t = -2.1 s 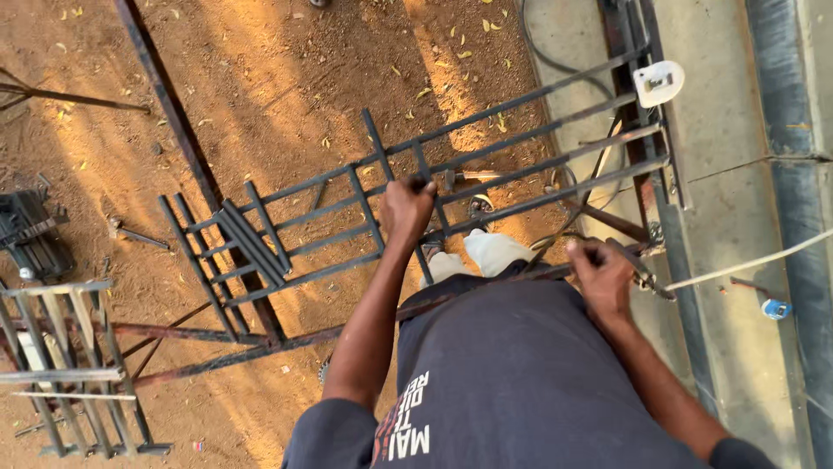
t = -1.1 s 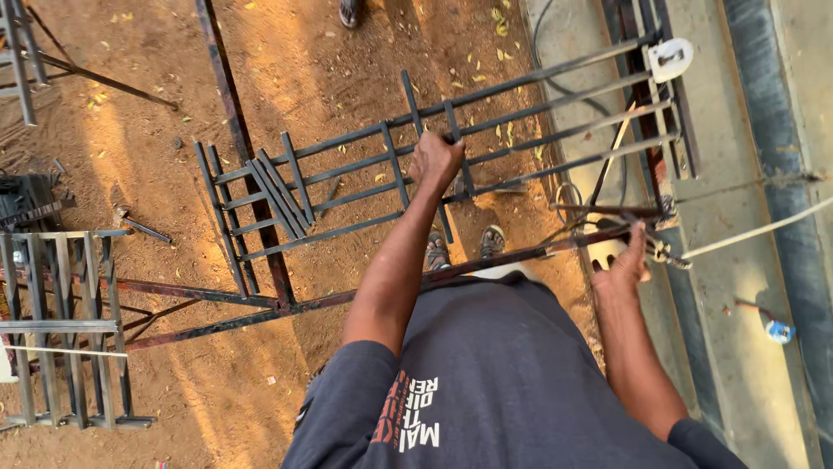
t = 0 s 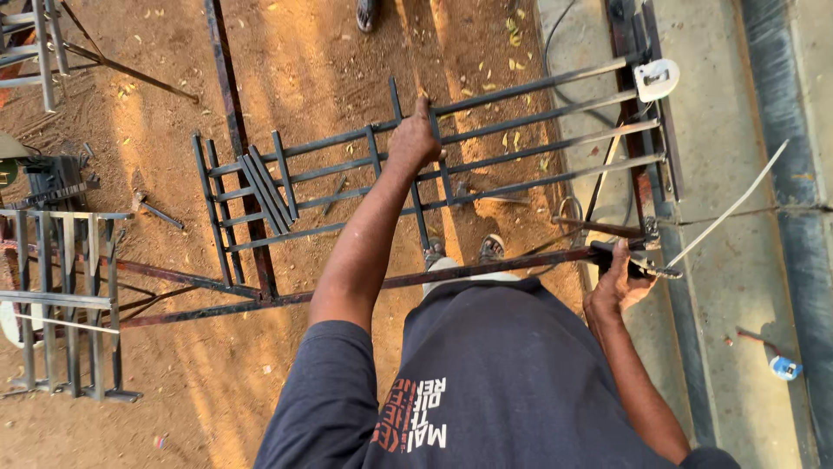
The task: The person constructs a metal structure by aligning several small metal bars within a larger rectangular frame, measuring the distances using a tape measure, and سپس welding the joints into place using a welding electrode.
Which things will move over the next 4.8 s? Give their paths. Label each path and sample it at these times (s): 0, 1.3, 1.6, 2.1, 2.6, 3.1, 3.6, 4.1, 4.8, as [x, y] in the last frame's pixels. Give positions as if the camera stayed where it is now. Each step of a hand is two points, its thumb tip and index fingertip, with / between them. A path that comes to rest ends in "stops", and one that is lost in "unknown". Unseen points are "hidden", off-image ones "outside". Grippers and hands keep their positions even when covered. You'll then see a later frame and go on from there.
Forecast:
welding electrode holder with rod: [630, 262] [651, 275] [593, 244] [525, 232] [519, 226] [513, 228] [511, 230] [507, 235] [502, 235]
left hand: [435, 147]/[428, 101] [434, 153]/[417, 115] [443, 155]/[427, 148] stops
right hand: [625, 242]/[638, 244] [637, 259]/[672, 261] [560, 245]/[599, 226] [496, 239]/[527, 213] [489, 236]/[521, 209] [483, 239]/[514, 211] [481, 244]/[518, 211] [477, 248]/[514, 213] [476, 250]/[510, 213]

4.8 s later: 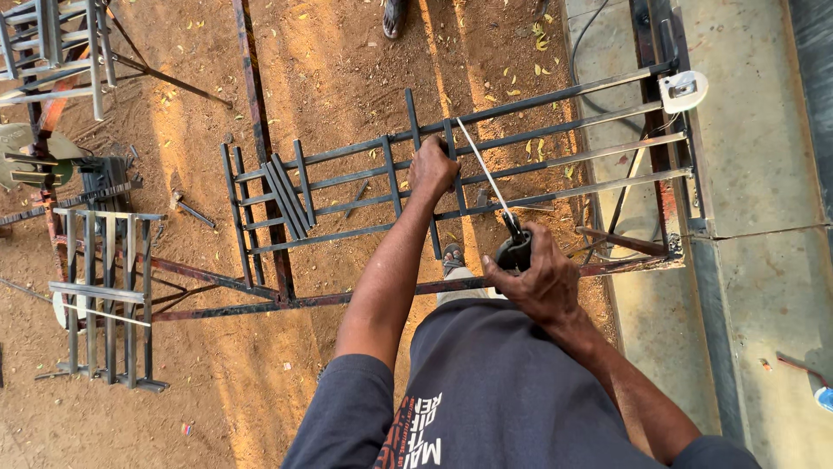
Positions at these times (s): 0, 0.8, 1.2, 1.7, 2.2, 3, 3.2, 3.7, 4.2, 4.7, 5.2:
welding electrode holder with rod: [514, 248] [523, 244] [528, 243] [526, 243] [524, 245] [526, 242] [522, 242] [523, 245] [523, 246] [525, 244] [527, 310]
right hand: [487, 262]/[524, 226] [490, 256]/[525, 229] [496, 253]/[528, 227] [496, 255]/[528, 225] [494, 258]/[527, 230] [496, 253]/[532, 226] [491, 255]/[529, 225] [492, 257]/[528, 228] [492, 256]/[529, 227] [495, 255]/[529, 224] [493, 312]/[535, 293]

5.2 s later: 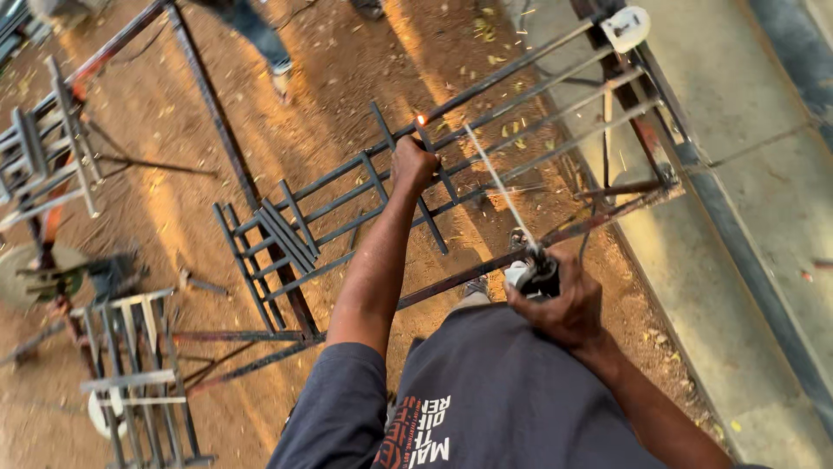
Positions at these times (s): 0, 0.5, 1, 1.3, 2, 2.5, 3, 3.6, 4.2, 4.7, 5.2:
welding electrode holder with rod: [539, 275] [476, 362] [459, 360] [459, 356] [461, 356] [458, 356] [460, 356] [460, 356] [461, 354] [488, 359] [658, 280]
left hand: [436, 157]/[425, 152] [431, 138]/[429, 136] [432, 134]/[435, 140] [426, 117]/[431, 127] [425, 117]/[420, 131] [438, 129]/[428, 127] [439, 128]/[426, 127] [429, 134]/[431, 135] [431, 133]/[430, 132] [429, 132]/[427, 132] [426, 144]/[424, 142]
right hand: [507, 287]/[542, 256] [473, 365]/[502, 338] [468, 361]/[494, 333] [465, 358]/[492, 331] [466, 359]/[492, 336] [464, 358]/[490, 335] [467, 359]/[490, 333] [465, 357]/[491, 331] [464, 355]/[492, 330] [484, 358]/[512, 334] [646, 261]/[686, 262]

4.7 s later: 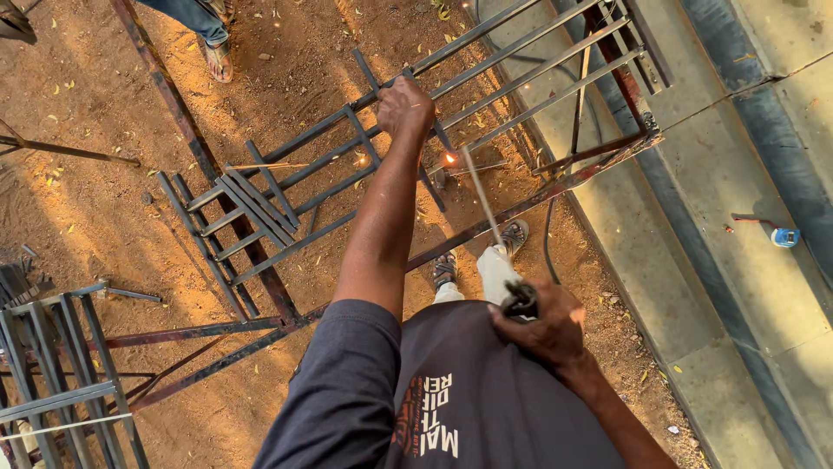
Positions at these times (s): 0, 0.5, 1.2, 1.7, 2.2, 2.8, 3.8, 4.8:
welding electrode holder with rod: [519, 300] [666, 210] [638, 156] [628, 167] stops
bunch of short metal bars: [256, 208] [256, 208] [256, 208] [256, 208] [239, 205] [290, 182] [348, 158] [404, 143]
short square metal bar: [273, 184] [273, 184] [273, 184] [273, 184] [273, 184] [316, 170] [384, 153] [497, 123]
left hand: [409, 92]/[405, 93] [404, 107]/[402, 104] [384, 106]/[392, 125] [406, 110]/[398, 112] [279, 185]/[229, 211] [330, 178]/[316, 192] [378, 154]/[367, 162] [421, 157]/[420, 169]
right hand: [491, 314]/[520, 285] [632, 207]/[667, 205] [605, 159]/[622, 155] [596, 160]/[635, 146] [611, 198]/[647, 189] [547, 215]/[564, 209] [469, 172]/[475, 161] [488, 103]/[493, 114]

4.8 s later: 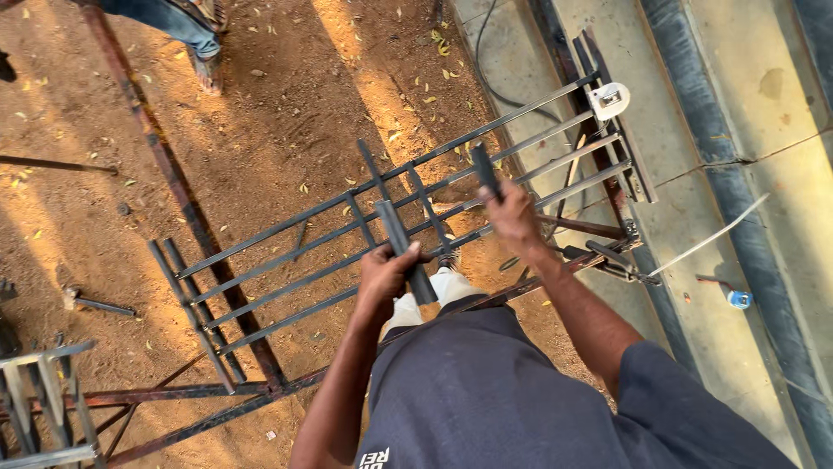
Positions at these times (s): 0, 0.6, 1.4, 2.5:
white tape measure: [609, 100] [609, 100] hidden [353, 310]
bunch of short metal bars: [405, 251] [358, 285] [319, 283] [264, 276]
short square metal bar: [489, 179] [522, 160] [533, 154] [533, 154]
left hand: [418, 246]/[415, 253] [367, 277]/[368, 279] [329, 277]/[324, 282] [273, 269]/[275, 268]
right hand: [485, 191]/[489, 199] [523, 152]/[530, 165] [575, 128]/[570, 137] [387, 286]/[384, 270]

